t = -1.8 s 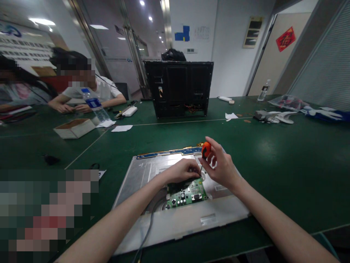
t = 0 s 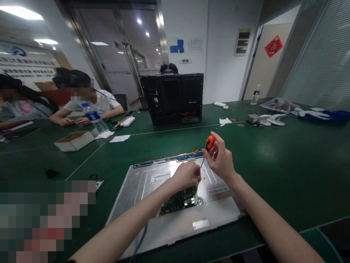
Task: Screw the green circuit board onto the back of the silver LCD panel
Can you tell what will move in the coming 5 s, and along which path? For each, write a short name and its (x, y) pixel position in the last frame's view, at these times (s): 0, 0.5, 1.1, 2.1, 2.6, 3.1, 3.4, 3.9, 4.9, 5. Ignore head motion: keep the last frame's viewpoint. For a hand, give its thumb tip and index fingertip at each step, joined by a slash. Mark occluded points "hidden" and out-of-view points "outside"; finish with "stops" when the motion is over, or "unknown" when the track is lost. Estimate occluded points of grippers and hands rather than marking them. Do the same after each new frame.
orange and black screwdriver: (208, 146) (210, 146) (220, 164) (211, 172) (210, 172) (208, 174) (211, 174) (211, 175) (204, 179) (203, 180)
left hand: (198, 178)/(199, 179) (195, 194)/(198, 196) (196, 203)/(197, 204) (193, 219)/(201, 205) (190, 215)/(200, 206) (191, 216)/(199, 207) (191, 218)/(199, 209) stops
right hand: (204, 150)/(210, 133) (205, 150)/(211, 133) (214, 169)/(224, 148) (206, 176)/(213, 155) (205, 176)/(213, 156) (203, 179)/(210, 159) (207, 178)/(214, 159) (206, 178)/(213, 160) (200, 184)/(205, 165) (199, 185)/(204, 166)

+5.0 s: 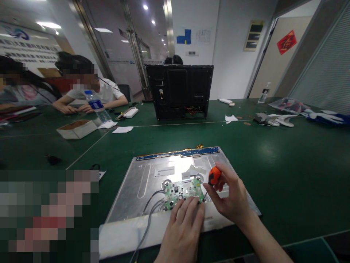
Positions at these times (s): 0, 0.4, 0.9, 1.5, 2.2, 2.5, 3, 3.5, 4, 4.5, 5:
left hand: (197, 219)/(204, 206) (208, 243)/(212, 212) (212, 249)/(210, 209) (209, 246)/(209, 209) stops

